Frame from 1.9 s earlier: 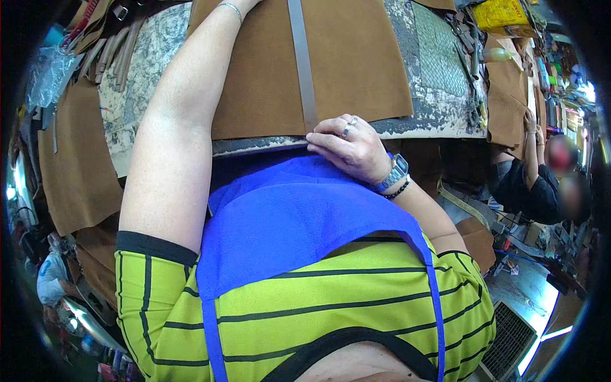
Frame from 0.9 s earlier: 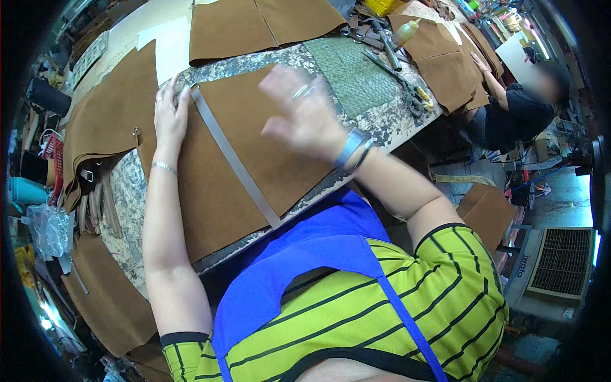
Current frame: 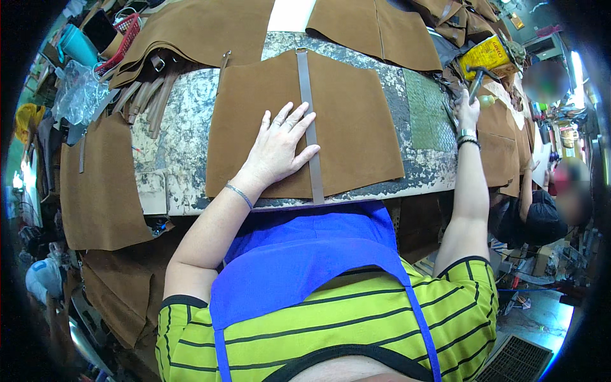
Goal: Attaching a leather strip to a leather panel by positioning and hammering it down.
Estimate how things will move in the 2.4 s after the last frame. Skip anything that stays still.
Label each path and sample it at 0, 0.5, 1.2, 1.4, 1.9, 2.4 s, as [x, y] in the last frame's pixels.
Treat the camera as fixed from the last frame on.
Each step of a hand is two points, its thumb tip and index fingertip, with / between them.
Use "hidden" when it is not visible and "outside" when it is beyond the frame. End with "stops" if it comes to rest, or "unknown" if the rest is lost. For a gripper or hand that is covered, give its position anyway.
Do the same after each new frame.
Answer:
hammer: [475, 84] [329, 77] [353, 161] [367, 192] [418, 122] hidden
brown leather panel: [307, 126] [307, 126] [307, 126] [307, 126] [304, 124] [280, 127]
leather strip with buckle: [310, 126] [310, 126] [310, 126] [310, 126] [308, 125] [278, 145]
left hand: [315, 147]/[312, 114] [314, 167]/[313, 136] [308, 210]/[316, 196] [303, 213]/[307, 204] [227, 146]/[201, 130] [179, 155]/[179, 138]
right hand: [462, 88]/[463, 93] [340, 100]/[347, 90] [361, 186]/[365, 174] [369, 212]/[370, 195] [406, 139]/[415, 126] [388, 112]/[377, 85]

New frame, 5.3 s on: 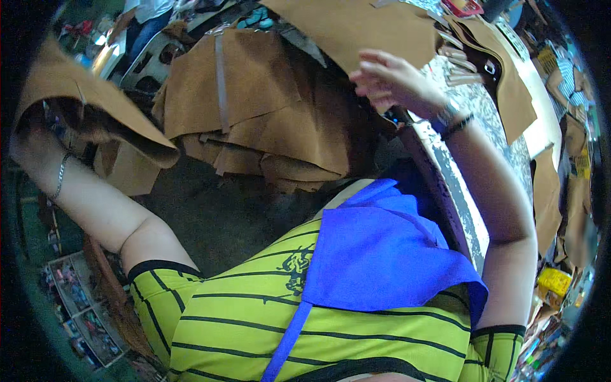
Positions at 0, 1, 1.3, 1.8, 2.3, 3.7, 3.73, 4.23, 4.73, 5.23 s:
brown leather panel: [86, 100] [480, 195] [487, 194] [491, 196] stops
leather strip with buckle: hidden hidden hidden hidden hidden [482, 34] [477, 27] [516, 160] [503, 205] [489, 194]
right hand: [362, 63]/[360, 55] [501, 244]/[503, 240] [514, 237]/[521, 234] [476, 275]/[493, 263] [480, 280]/[492, 260] [480, 275]/[494, 270] [481, 273]/[494, 269] [500, 252]/[512, 236] [532, 205]/[528, 198] [524, 160]/[521, 159]

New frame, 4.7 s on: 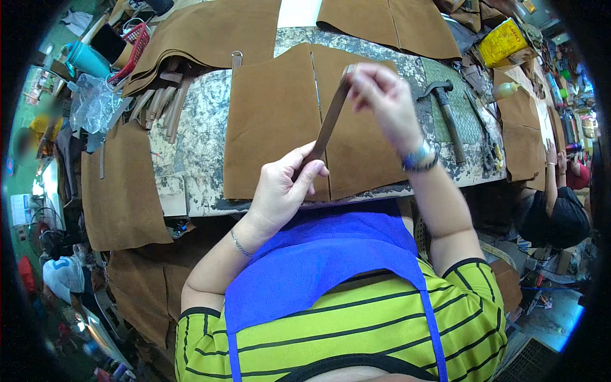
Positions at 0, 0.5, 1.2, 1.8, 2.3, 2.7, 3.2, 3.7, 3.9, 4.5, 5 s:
leather strip with buckle: [324, 136] [320, 124] [323, 127] [320, 131] [319, 131] [321, 130] [322, 132] [330, 127] [326, 132] [324, 132] [323, 126]
left hand: [319, 164]/[321, 148] [323, 161]/[314, 131] [332, 174]/[325, 141] [317, 80]/[320, 61] [317, 86]/[317, 64] [315, 81]/[318, 62] [314, 76]/[314, 56] [315, 74]/[313, 57] [317, 75]/[315, 57] [317, 75]/[316, 54] [321, 89]/[320, 63]
right hand: [354, 77]/[344, 75] [315, 39]/[315, 39] [309, 46]/[310, 47] [312, 41]/[309, 43] [308, 45]/[310, 46] [317, 43]/[317, 43] [341, 210]/[333, 185] [351, 188]/[346, 181] [346, 200]/[339, 194] [338, 208]/[338, 193] [302, 204]/[317, 143]

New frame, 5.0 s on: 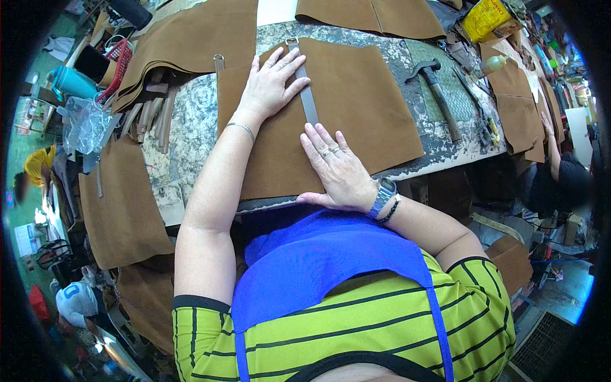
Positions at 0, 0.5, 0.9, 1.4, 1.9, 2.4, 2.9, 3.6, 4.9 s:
hammer: [440, 95] [440, 95] [440, 95] [440, 95] [440, 95] [440, 95] [441, 87] [342, 82] [448, 122]
left hand: [306, 81]/[301, 56] [301, 73]/[298, 48] [303, 75]/[296, 46] [305, 75]/[293, 48] [306, 75]/[294, 48] [297, 68]/[293, 48] [288, 47]/[289, 39] [290, 37]/[284, 37] [224, 145]/[206, 131]

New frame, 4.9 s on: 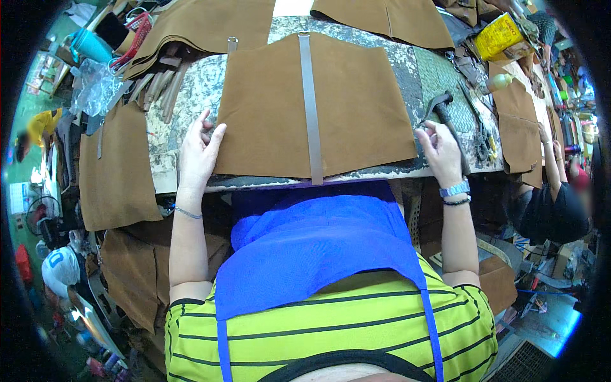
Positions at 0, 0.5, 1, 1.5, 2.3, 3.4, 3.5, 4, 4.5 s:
brown leather panel: [312, 110] [277, 121] [109, 246] [135, 275] stops
leather strip with buckle: [311, 108] [289, 117] [106, 254] hidden hidden hidden hidden hidden hidden
brown leather panel: [387, 19] [387, 19] [387, 19] [387, 19] [387, 19] [304, 40] [296, 43] [313, 109] [303, 102]
left hand: [223, 123]/[208, 108] [204, 111]/[202, 99] [84, 316]/[80, 313] [112, 190]/[105, 184] [288, 132]/[290, 137] [191, 82]/[255, 62] [165, 100]/[215, 74] [226, 95]/[227, 85] [214, 145]/[203, 113]
right hand: [423, 131]/[431, 122] [390, 103]/[386, 85] [110, 230]/[94, 200] [355, 139]/[348, 131] [406, 84]/[412, 76] unknown

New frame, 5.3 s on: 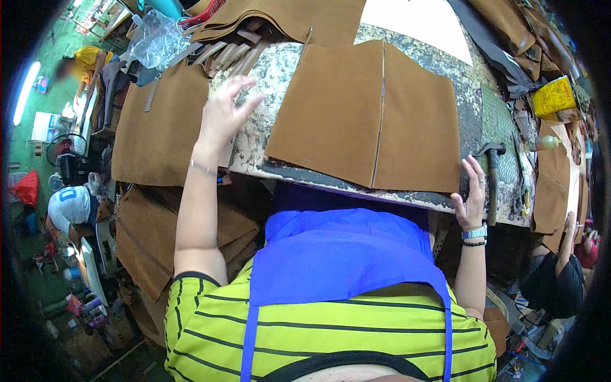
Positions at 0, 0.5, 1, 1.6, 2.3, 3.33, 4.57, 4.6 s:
leather strip with buckle: hidden [242, 48] [190, 22] [371, 166] [386, 132] [378, 123] [369, 124] [369, 125]
left hand: [262, 101]/[255, 83] [240, 46]/[245, 42] [144, 33]/[151, 21] [374, 161]/[382, 153] [375, 161]/[377, 140] [373, 170]/[378, 153] [378, 70]/[380, 55] [379, 70]/[380, 55]
right hand: [450, 192]/[464, 162] [457, 182]/[464, 166] [468, 180]/[469, 164] [409, 122]/[405, 114] [405, 50]/[404, 50] [379, 43]/[381, 45] stops

